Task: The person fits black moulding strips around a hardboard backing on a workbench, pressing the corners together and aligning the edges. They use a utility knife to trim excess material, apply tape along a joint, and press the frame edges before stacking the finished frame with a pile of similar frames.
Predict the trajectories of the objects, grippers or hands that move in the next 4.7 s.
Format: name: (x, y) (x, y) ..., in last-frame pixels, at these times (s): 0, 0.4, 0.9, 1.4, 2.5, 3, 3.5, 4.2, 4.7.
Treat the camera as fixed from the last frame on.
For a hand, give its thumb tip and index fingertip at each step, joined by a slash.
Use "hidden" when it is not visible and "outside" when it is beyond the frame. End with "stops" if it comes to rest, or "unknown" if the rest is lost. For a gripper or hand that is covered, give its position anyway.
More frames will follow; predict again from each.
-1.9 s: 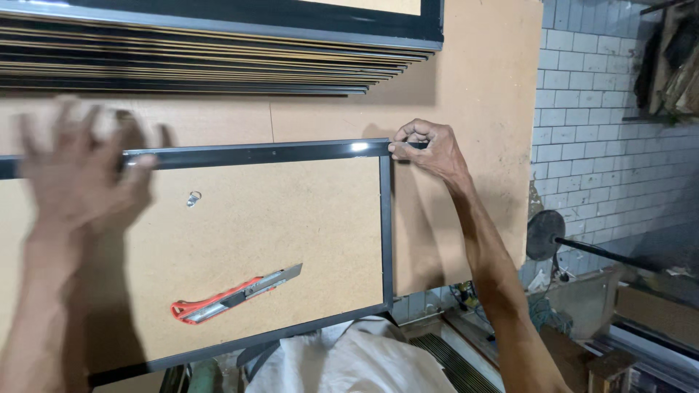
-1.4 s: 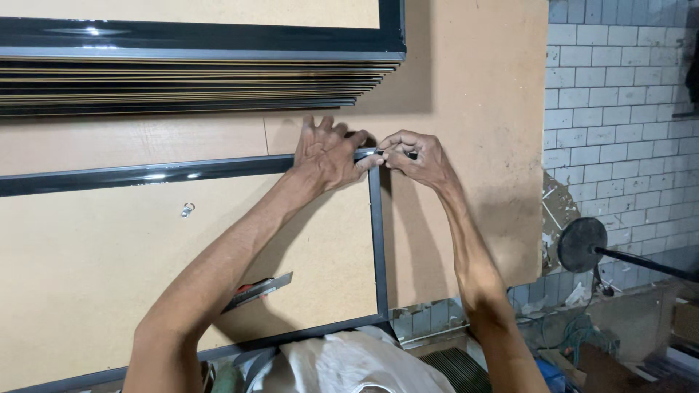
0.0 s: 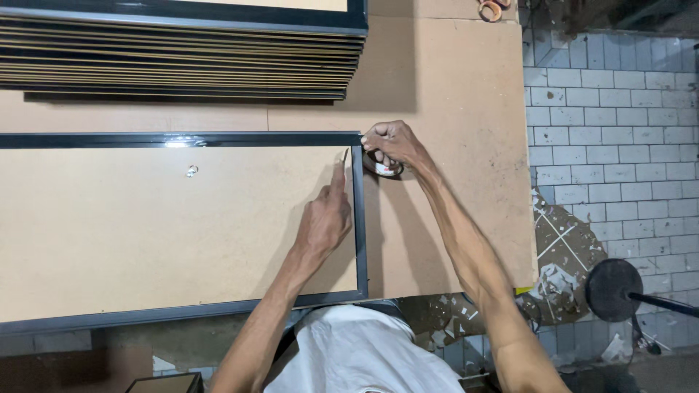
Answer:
red utility knife: (343, 175) (349, 171) (300, 193) (238, 257) (238, 257) (238, 257) (238, 257) (308, 293) (313, 312)
roll of black tape: (383, 162) (378, 160) (408, 200) (352, 263) (359, 347) (354, 329) (354, 331) (348, 326) (345, 330)
left hand: (342, 206)/(332, 164) (348, 196)/(339, 152) (303, 208)/(309, 168) (352, 213)/(352, 212) unknown
right hand: (368, 140)/(366, 144) (360, 141)/(359, 142) (412, 180)/(407, 174) (352, 259)/(366, 234) (367, 352)/(376, 341) (356, 320)/(363, 312) (356, 319)/(361, 310) (354, 306)/(348, 311) (349, 306)/(342, 315)

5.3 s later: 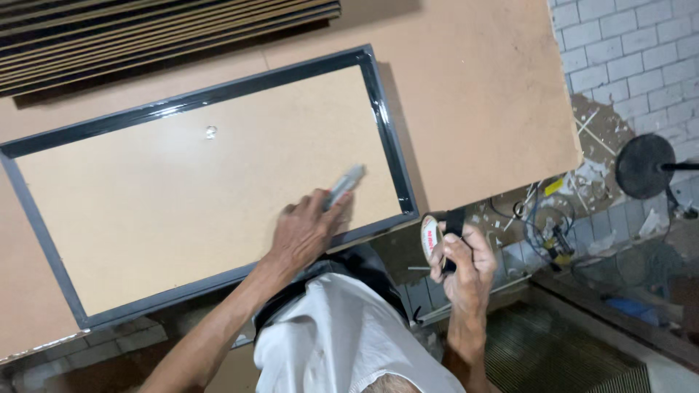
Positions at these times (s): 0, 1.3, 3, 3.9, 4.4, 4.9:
red utility knife: (339, 191) (228, 226) (228, 226) (228, 226) (224, 229) (46, 339)
roll of black tape: (440, 240) (112, 272) (168, 341) (164, 339) stops
left hand: (340, 222)/(345, 194) (87, 241)/(90, 233) unknown
right hand: (448, 238)/(439, 230) (99, 274)/(120, 245) (174, 334)/(186, 320) (159, 321)/(157, 323) (156, 313)/(154, 321) (157, 312)/(157, 319)

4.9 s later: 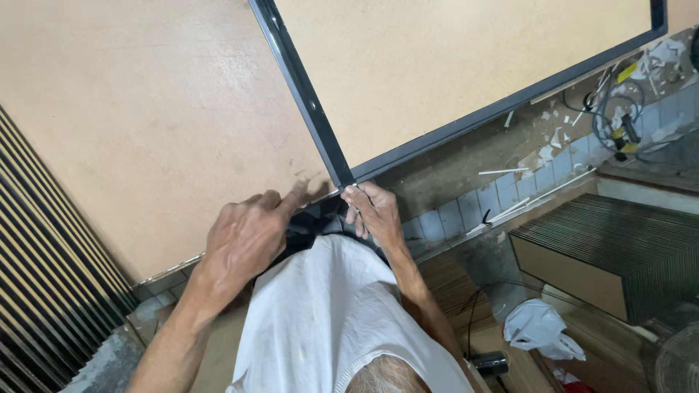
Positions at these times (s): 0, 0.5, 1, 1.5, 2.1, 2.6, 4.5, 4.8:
red utility knife: (293, 203) (309, 147) (286, 190) (289, 184) outside stops
roll of black tape: (358, 211) (493, 180) (635, 35) (647, 10) (617, 6) (580, 63) (652, 4) (638, 15)
black frame with hardboard backing: (459, 49) (430, 35) (408, 42) (420, 33) (516, 6) stops
left hand: (283, 206)/(301, 166) (344, 183)/(301, 134) (322, 207)/(285, 190) (323, 196)/(298, 197) outside (420, 128)/(414, 128) unknown
right hand: (350, 188)/(344, 199) (503, 170)/(500, 167) (612, 53)/(647, 14) (620, 42)/outside (616, 24)/(589, 11) (581, 70)/(528, 44) (627, 17)/(629, 7) (616, 23)/(617, 16)

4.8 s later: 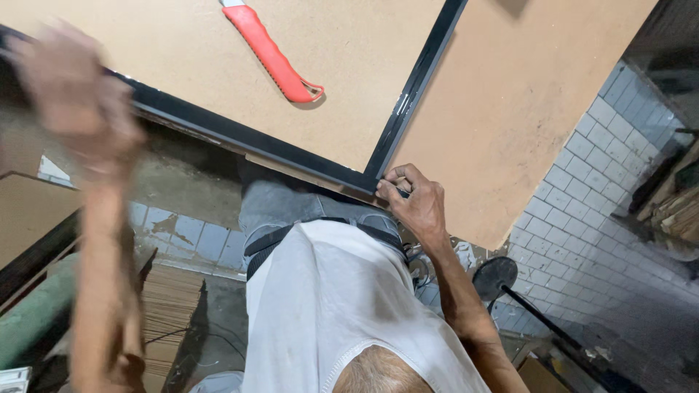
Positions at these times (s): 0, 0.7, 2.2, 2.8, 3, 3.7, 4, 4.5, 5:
red utility knife: (265, 47) (265, 47) (343, 222) outside outside outside outside hidden (225, 64)
roll of black tape: (400, 191) (412, 182) (377, 192) (396, 158) (403, 158) outside outside outside (372, 49)
black frame with hardboard backing: (235, 60) (235, 60) (235, 60) outside outside outside outside outside outside
right hand: (384, 183)/(390, 179) (396, 171)/(400, 170) (366, 182)/(362, 183) (361, 166)/(397, 145) (377, 156)/(407, 147) outside outside outside (361, 43)/(360, 30)

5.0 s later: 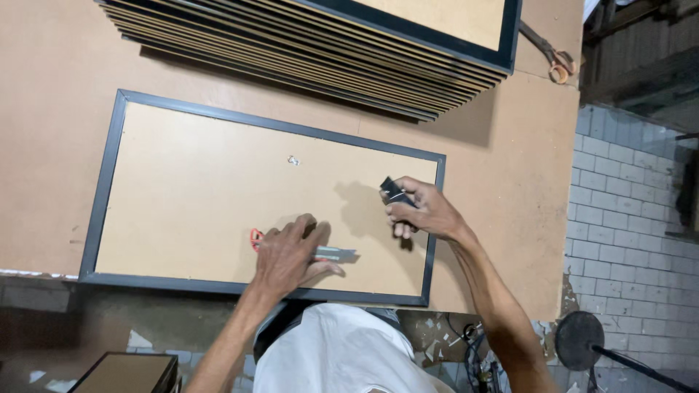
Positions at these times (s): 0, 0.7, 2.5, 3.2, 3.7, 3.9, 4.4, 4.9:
red utility knife: (306, 250) (312, 258) (312, 258) (312, 258) (312, 258) (312, 258) (409, 203) (416, 190)
roll of black tape: (400, 205) (390, 180) (464, 180) (456, 181) (463, 187) (458, 182) (440, 182) (450, 175)
left hand: (339, 266)/(320, 225) (137, 121)/(131, 122) (277, 151)/(265, 127) (408, 167)/(391, 142) unknown
right hand: (391, 205)/(387, 195) (385, 185)/(376, 149) (445, 178)/(449, 175) (444, 181)/(441, 173) (449, 174)/(445, 179) (444, 168)/(444, 178) (429, 167)/(426, 170) (449, 164)/(446, 161)

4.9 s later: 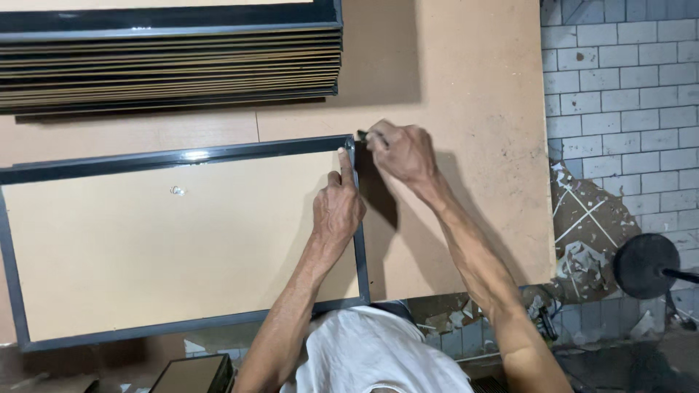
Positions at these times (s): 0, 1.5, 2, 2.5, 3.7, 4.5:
red utility knife: (346, 172) (274, 243) (274, 243) (274, 243) (261, 247) (321, 302)
roll of black tape: (380, 145) (360, 280) (367, 342) (361, 331) (356, 325) (353, 330)
left hand: (349, 193)/(336, 152) (352, 147)/(346, 131) (347, 140)/(326, 128) unknown
right hand: (374, 132)/(373, 130) (354, 279)/(376, 252) (373, 349)/(383, 336) (366, 323)/(372, 313) (366, 305)/(363, 306) (356, 307)/(353, 314)

